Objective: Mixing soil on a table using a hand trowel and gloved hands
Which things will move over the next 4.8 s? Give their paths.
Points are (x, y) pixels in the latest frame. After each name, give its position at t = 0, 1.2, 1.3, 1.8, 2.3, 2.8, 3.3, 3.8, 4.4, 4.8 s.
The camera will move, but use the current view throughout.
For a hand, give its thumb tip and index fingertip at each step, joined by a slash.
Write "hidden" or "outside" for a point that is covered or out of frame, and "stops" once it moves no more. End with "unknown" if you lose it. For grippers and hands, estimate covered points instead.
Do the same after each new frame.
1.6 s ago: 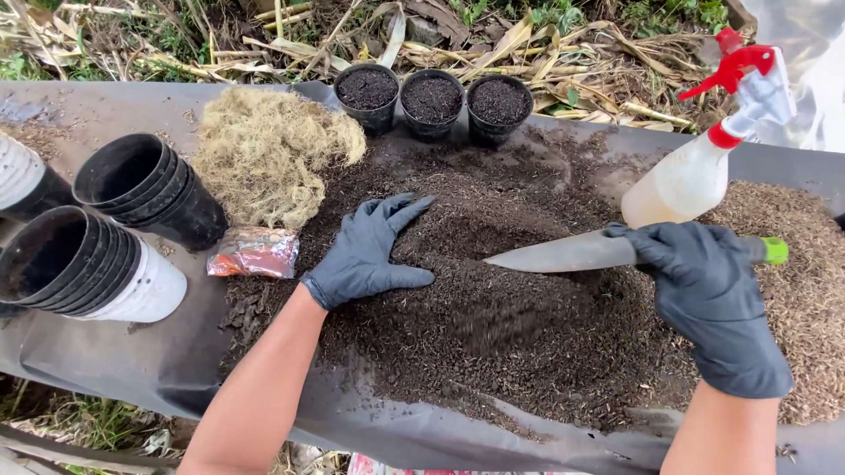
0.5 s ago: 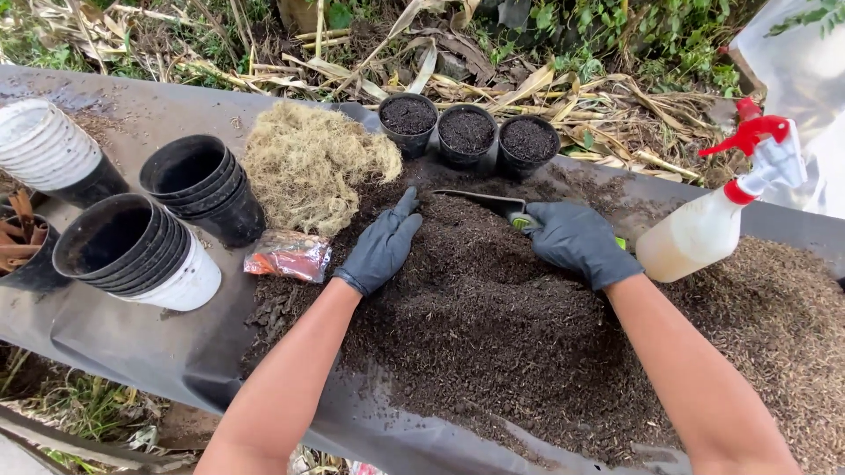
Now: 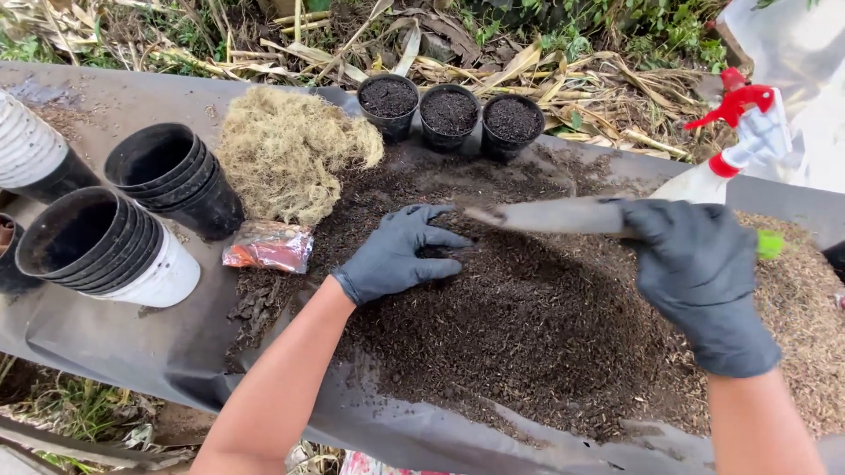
hand trowel with green-tipped gray handle: (621, 222) (580, 210) (601, 223) (624, 284) (720, 297) (643, 251) (624, 250) stops
left hand: (456, 267)/(467, 248) (407, 198)/(428, 176) (432, 206)/(451, 181) (424, 253)/(472, 240) (404, 240)/(424, 222) (443, 209)/(448, 173) (424, 219)/(419, 197) stops
right hand: (629, 212)/(612, 196) (593, 230)/(576, 198) (607, 225)/(601, 201) (621, 303)/(625, 279) (710, 301)/(724, 314) (637, 269)/(649, 261) (613, 263)/(630, 247) (608, 260)/(626, 251) (610, 267)/(623, 247) (611, 272)/(619, 247)

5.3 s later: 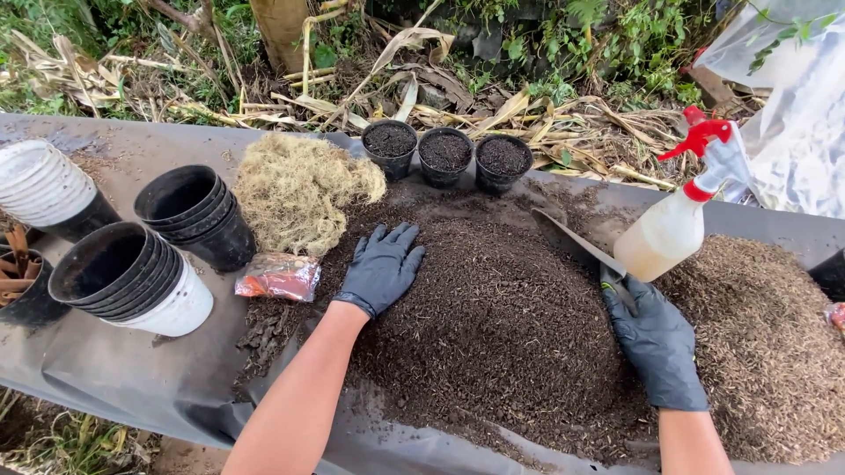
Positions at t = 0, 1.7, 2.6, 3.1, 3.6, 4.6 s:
left hand: (422, 248)/(417, 225) (445, 256)/(440, 205) (447, 259)/(447, 233) (445, 259)/(447, 232) (445, 259)/(446, 232) (447, 297)/(461, 252)
right hand: (604, 295)/(611, 271) (627, 302)/(607, 277) (639, 291)/(625, 268) (611, 302)/(607, 270) (606, 290)/(613, 265) (607, 290)/(618, 274)

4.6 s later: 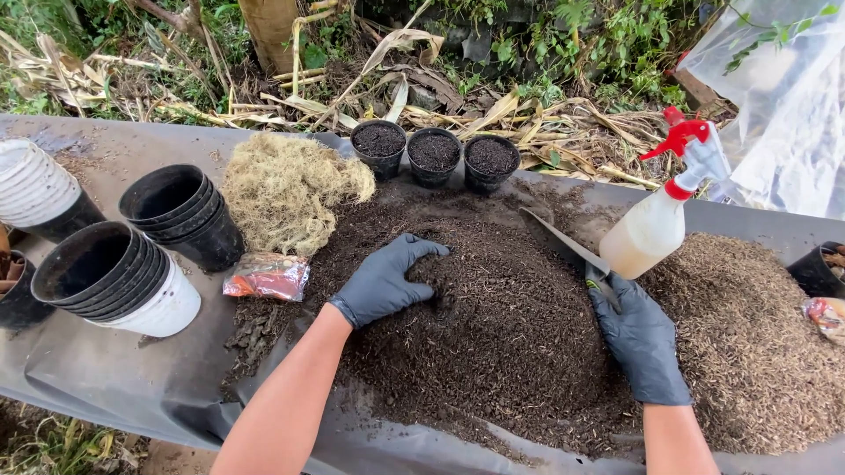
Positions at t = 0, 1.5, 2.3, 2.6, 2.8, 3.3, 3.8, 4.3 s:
left hand: (434, 295)/(448, 251) (423, 257)/(421, 248) (421, 260)/(421, 248) (422, 261)/(421, 247) (423, 259)/(422, 247) (436, 267)/(430, 242) (457, 324)/(448, 229) (429, 251)/(436, 236)
right hand: (591, 287)/(601, 271) (598, 300)/(607, 279) (597, 295)/(610, 281) (598, 292)/(611, 283) (597, 290)/(612, 285) (608, 280)/(613, 270) (486, 292)/(516, 246) (474, 238)/(471, 218)

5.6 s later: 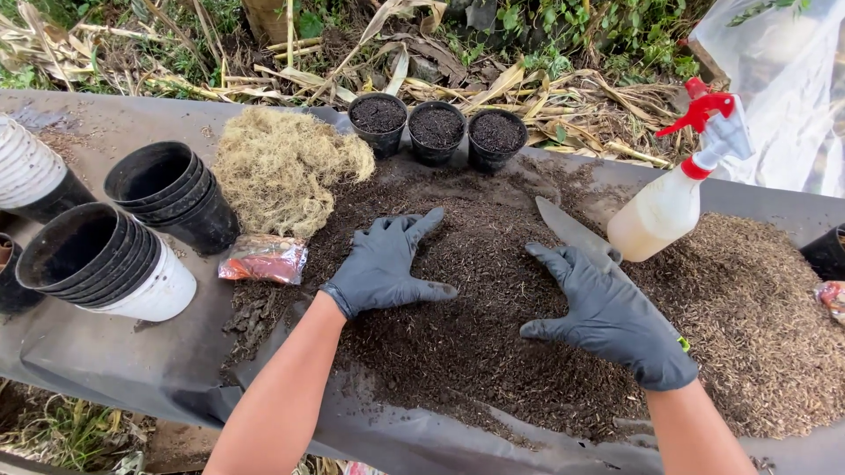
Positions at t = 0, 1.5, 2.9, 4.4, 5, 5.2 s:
left hand: (462, 296)/(438, 209) (450, 289)/(439, 228) (443, 270)/(445, 229) (410, 212)/(401, 185) (393, 185)/(426, 182) (432, 207)/(440, 196)
right hand: (501, 316)/(532, 243) (525, 317)/(521, 255) (516, 306)/(514, 254) (545, 281)/(545, 251) (602, 286)/(613, 255) (603, 288)/(615, 257)

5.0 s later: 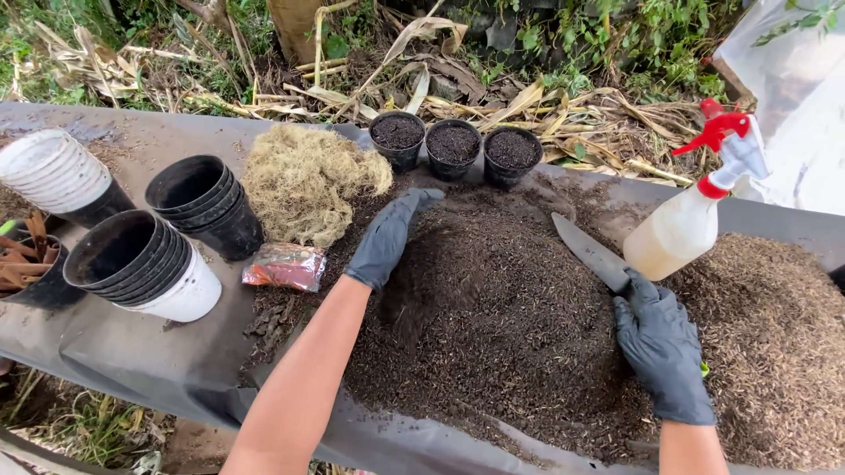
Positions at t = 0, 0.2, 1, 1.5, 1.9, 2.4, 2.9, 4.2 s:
left hand: (410, 195)/(442, 193) (448, 218)/(455, 208) (448, 211)/(470, 199) (450, 231)/(461, 220) (456, 266)/(455, 221) (460, 268)/(453, 222) stops
right hand: (617, 301)/(629, 270) (618, 303)/(631, 272) (621, 304)/(629, 271) (621, 303)/(627, 268) (634, 237)/(632, 210) (595, 257)/(590, 240) (591, 260)/(594, 258) (582, 267)/(599, 270)

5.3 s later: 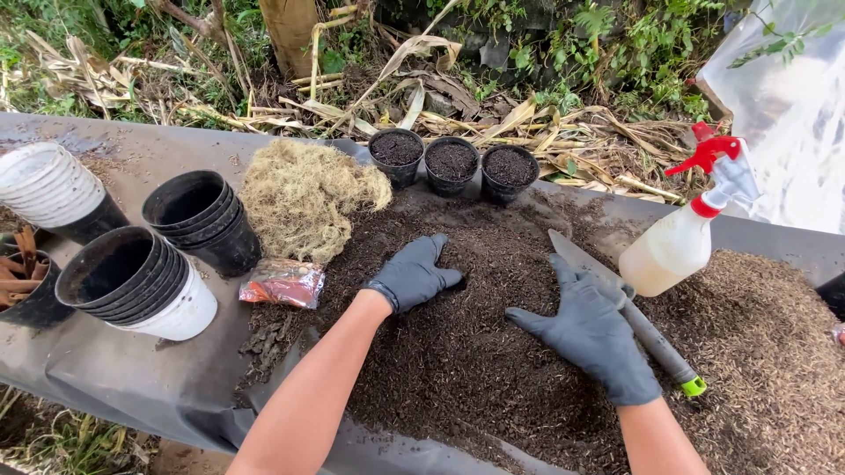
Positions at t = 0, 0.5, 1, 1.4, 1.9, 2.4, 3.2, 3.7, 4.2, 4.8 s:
left hand: (466, 273)/(450, 235) (470, 269)/(495, 233) (471, 257)/(472, 243) (464, 253)/(471, 242) (490, 290)/(504, 249) (480, 293)/(493, 260) (459, 265)/(482, 256) (454, 260)/(463, 257) (486, 341)/(495, 249) (482, 293)/(488, 254)
right hand: (503, 312)/(551, 260) (499, 290)/(490, 256) (507, 263)/(513, 245) (516, 291)/(505, 289) (496, 407)/(479, 355) (526, 346)/(507, 313) (419, 388)/(404, 389) (455, 377)/(437, 320) (499, 344)/(506, 274) (525, 306)/(518, 275)

